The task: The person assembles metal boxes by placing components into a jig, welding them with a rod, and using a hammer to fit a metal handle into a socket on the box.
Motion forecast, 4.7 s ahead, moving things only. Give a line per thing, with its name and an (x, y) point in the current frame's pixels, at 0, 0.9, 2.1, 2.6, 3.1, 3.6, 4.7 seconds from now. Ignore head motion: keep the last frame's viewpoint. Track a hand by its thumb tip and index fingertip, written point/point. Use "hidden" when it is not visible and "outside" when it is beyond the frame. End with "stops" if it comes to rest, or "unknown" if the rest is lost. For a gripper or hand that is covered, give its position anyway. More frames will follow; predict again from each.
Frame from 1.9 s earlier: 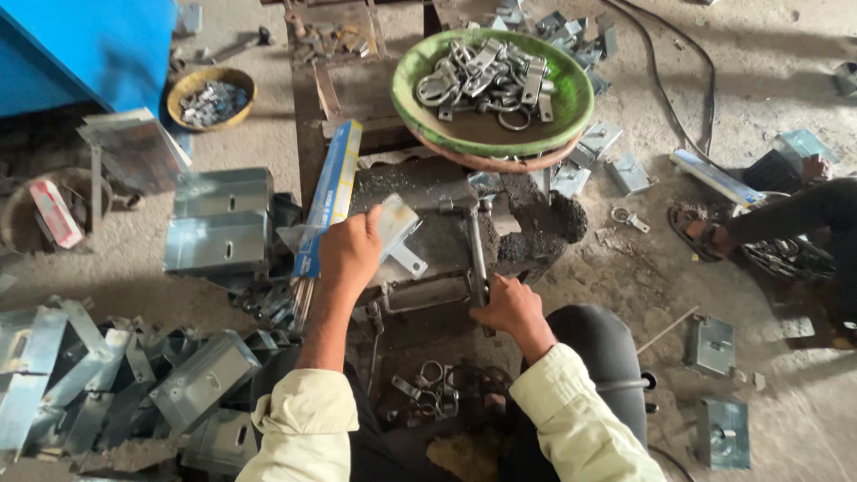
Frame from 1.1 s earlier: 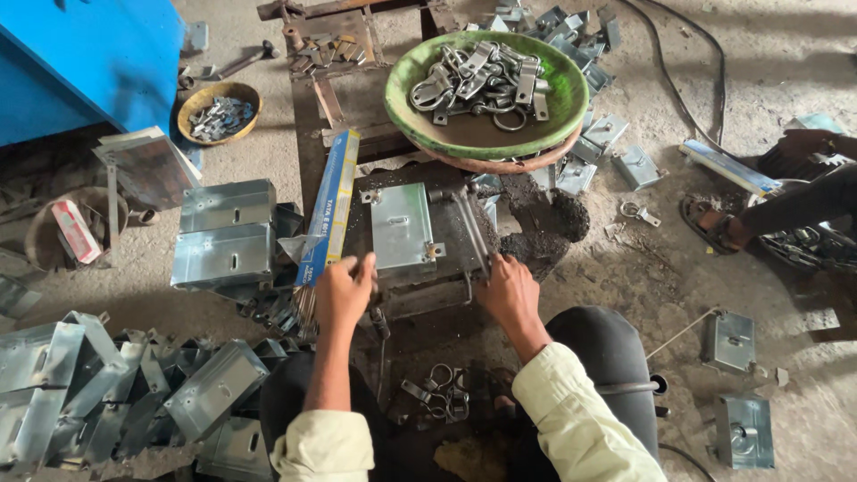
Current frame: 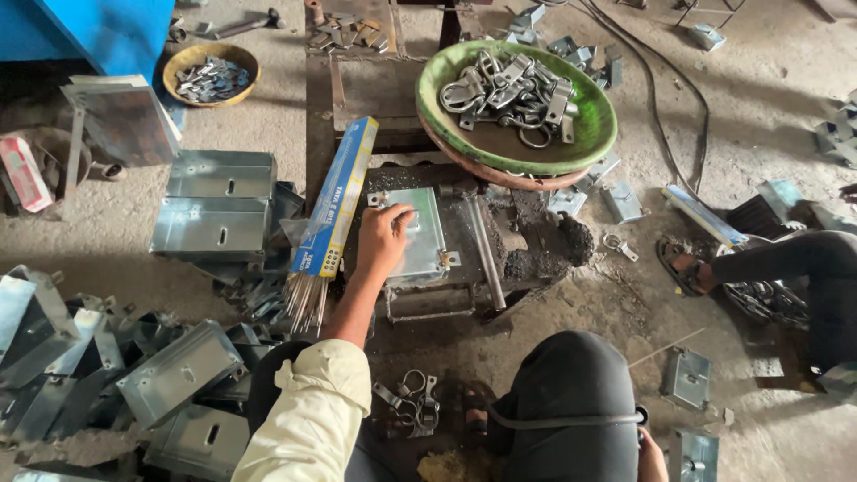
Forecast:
red and black electrode holder with welding rod: (643, 420) (659, 393) (638, 357) (637, 381) (574, 378) (560, 373) (550, 372)
right hand: (634, 419)/(629, 419) (586, 395)/(664, 374) (569, 361)/(655, 347) (568, 385)/(643, 363) (524, 394)/(574, 362) (514, 391)/(561, 358) (505, 389)/(553, 351)

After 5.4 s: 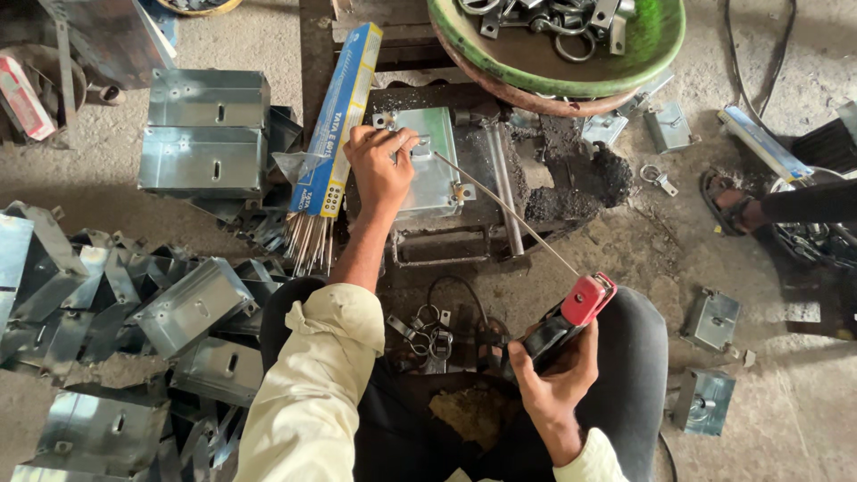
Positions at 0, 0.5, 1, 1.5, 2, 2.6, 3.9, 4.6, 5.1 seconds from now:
red and black electrode holder with welding rod: (564, 323) (564, 323) (564, 320) (561, 318) (565, 310) (574, 309) hidden (683, 410) (700, 422)
left hand: (413, 137)/(416, 136) (412, 138)/(414, 135) (413, 138)/(415, 134) (413, 140)/(416, 137) (409, 146)/(414, 136) (413, 139)/(412, 133) (405, 144)/(407, 132) (413, 143)/(399, 128) (463, 202)/(378, 186)
right hand: (513, 340)/(568, 302) (512, 339)/(566, 302) (511, 339)/(564, 301) (510, 335)/(567, 296) (515, 328)/(555, 301) (526, 326)/(571, 292) (527, 325)/(567, 297) (683, 383)/(674, 375) (702, 297)/(687, 286)

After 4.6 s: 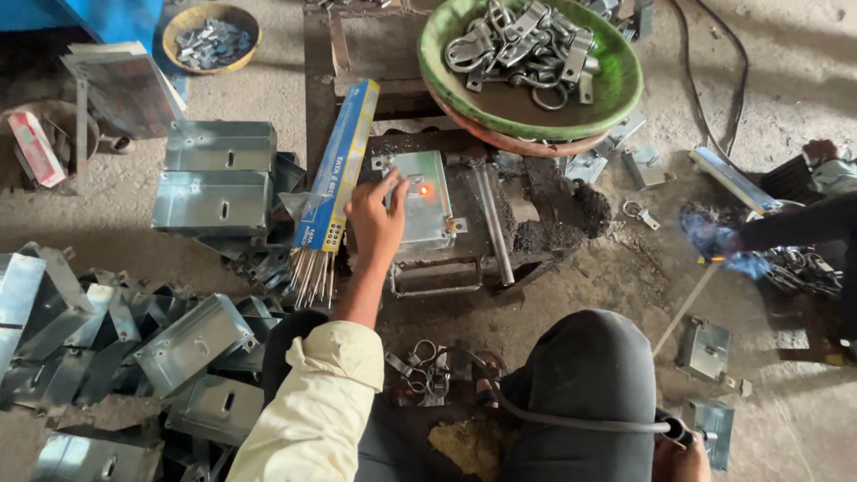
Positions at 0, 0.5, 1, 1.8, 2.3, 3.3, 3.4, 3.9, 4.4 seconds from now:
galvanized metal box with ring handle fitted: (418, 201) (410, 196) (421, 191) (422, 251) (458, 263) (426, 220) (440, 205) (427, 205) (429, 212)
red and black electrode holder with welding rod: (678, 434) (682, 431) (682, 431) (682, 431) (682, 431) (682, 431) (682, 431) (672, 415) (734, 328)
left hand: (407, 186)/(395, 173) (455, 238)/(376, 225) (453, 240)/(381, 218) (363, 291)/(424, 277) (395, 302)/(461, 292) (401, 266)/(413, 237) (418, 256)/(384, 204) (387, 253)/(362, 203) (448, 362)/(449, 332)
right hand: (675, 407)/(667, 401) (676, 316)/(662, 306) (486, 303)/(482, 295) (462, 298)/(483, 264) (507, 252)/(572, 218) (700, 333)/(742, 337) (738, 375)/(757, 373) (671, 409)/(647, 400) (694, 332)/(712, 304)

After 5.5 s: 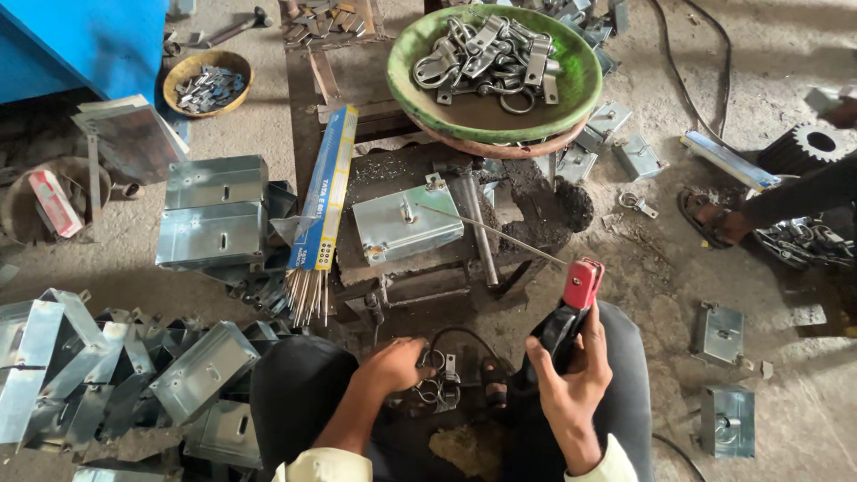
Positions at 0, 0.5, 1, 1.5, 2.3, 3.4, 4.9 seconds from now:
red and black electrode holder with welding rod: (569, 311) (574, 308) (572, 314) (578, 311) (583, 306) (575, 302) (269, 390)
left hand: (433, 373)/(423, 343) (434, 374)/(423, 344) (436, 376)/(427, 349) (434, 379)/(425, 342) (435, 377)/(429, 346) (435, 378)/(431, 349) (454, 370)/(451, 349)
right hand: (532, 338)/(588, 297) (532, 338)/(586, 296) (530, 342)/(582, 298) (534, 339)/(589, 299) (543, 336)/(585, 294) (540, 332)/(585, 286) (362, 414)/(331, 371)

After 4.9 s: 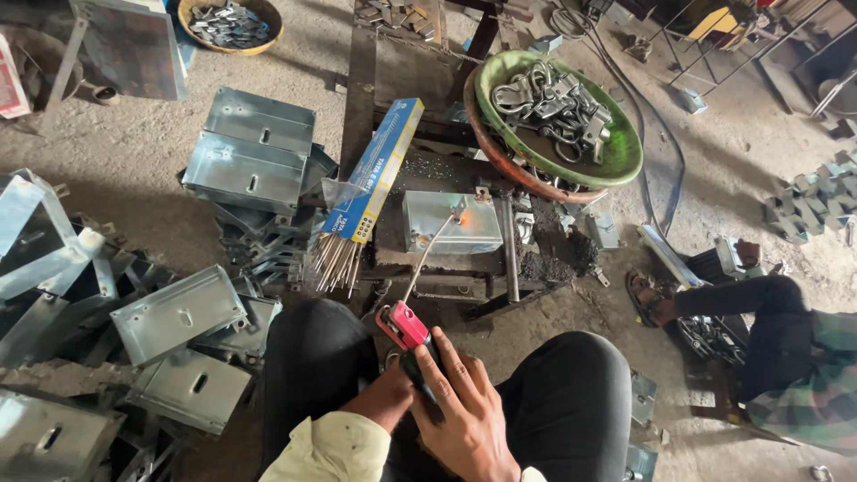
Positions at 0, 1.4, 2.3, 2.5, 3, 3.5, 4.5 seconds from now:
galvanized metal box with ring handle fitted: (451, 222) (451, 222) (451, 222) (451, 222) (446, 226) (449, 222) (672, 66)
red and black electrode holder with welding rod: (414, 345) (413, 312) (389, 364) (534, 349) (617, 412) (620, 410) (630, 405)
left hand: (443, 378)/(442, 358) (438, 373)/(440, 356) (434, 368)/(437, 353) (435, 350)/(439, 334) (412, 268)/(392, 193) (428, 259)/(390, 193) (517, 177)/(502, 147)
right hand: (417, 396)/(420, 345) (418, 375)/(420, 308) (416, 406)/(407, 369) (511, 385)/(544, 354) (640, 409)/(625, 404) (662, 327)/(648, 314) (524, 292)/(519, 288)

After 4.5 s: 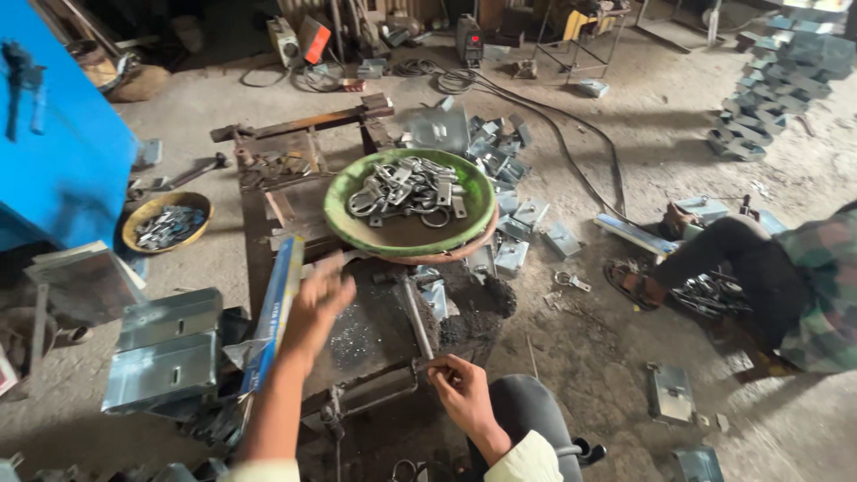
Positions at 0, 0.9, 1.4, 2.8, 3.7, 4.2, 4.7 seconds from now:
galvanized metal box with slot: hidden outside outside (348, 352) (372, 383) (377, 380) (379, 377)
metal ring handle with flat tab: hidden hidden hidden hidden (457, 202) (408, 377) (401, 429)
left hand: (349, 285)/(338, 258) outside outside (375, 418)/(366, 385) (384, 441)/(379, 424) (385, 435)/(376, 412) (364, 426)/(369, 416)
right hand: (432, 371)/(429, 369) (403, 393)/(399, 385) (405, 400)/(401, 392) (432, 278)/(428, 271) (465, 204)/(462, 199) (427, 331)/(415, 327) (426, 400)/(420, 383)

